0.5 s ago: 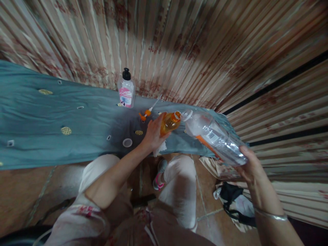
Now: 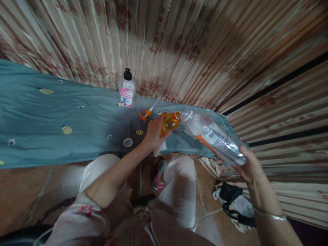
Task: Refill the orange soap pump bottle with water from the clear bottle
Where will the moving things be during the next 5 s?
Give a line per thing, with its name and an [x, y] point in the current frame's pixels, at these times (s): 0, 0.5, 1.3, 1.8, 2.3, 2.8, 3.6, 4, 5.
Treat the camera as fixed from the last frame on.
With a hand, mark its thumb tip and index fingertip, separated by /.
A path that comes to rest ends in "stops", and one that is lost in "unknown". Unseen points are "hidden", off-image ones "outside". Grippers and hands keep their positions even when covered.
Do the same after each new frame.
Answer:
right hand: [234, 148]/[231, 144] [234, 148]/[232, 144] [237, 153]/[230, 150] [231, 158]/[227, 146] [233, 160]/[226, 150] [235, 161]/[227, 150] [234, 158]/[226, 151] [234, 158]/[226, 149] [229, 156]/[222, 146]

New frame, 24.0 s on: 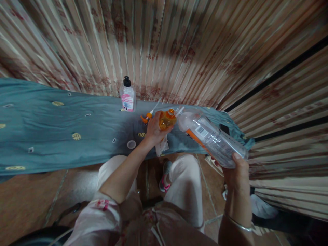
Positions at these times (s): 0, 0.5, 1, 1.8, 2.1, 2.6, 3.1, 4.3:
left hand: [172, 128]/[165, 115] [175, 128]/[165, 115] [163, 117]/[166, 118] stops

